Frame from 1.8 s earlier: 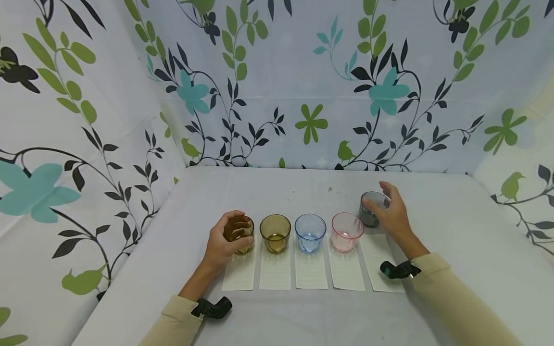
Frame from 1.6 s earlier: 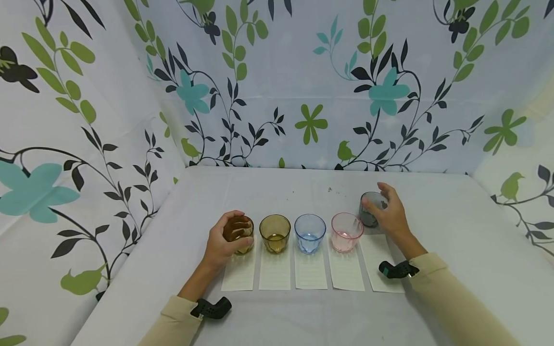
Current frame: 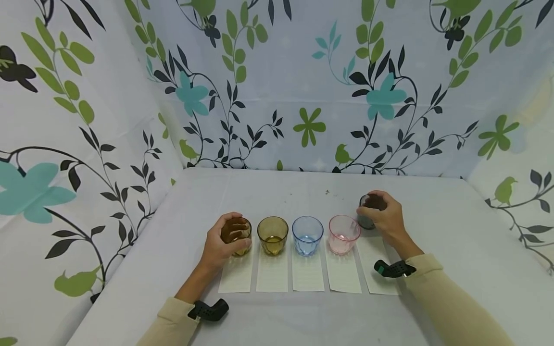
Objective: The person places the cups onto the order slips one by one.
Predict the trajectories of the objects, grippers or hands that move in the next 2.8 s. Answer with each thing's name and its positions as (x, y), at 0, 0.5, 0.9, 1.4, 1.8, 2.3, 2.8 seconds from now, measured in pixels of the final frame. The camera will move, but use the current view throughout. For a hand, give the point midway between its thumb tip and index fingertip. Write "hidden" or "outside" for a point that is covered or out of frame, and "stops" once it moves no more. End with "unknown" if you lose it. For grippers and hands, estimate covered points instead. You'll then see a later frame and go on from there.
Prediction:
gray glass cup: (371, 211) (376, 214) (377, 219) (378, 227) (376, 233) (375, 236) (375, 238)
right hand: (358, 202) (361, 204) (363, 209) (365, 217) (363, 222) (362, 227) (361, 227)

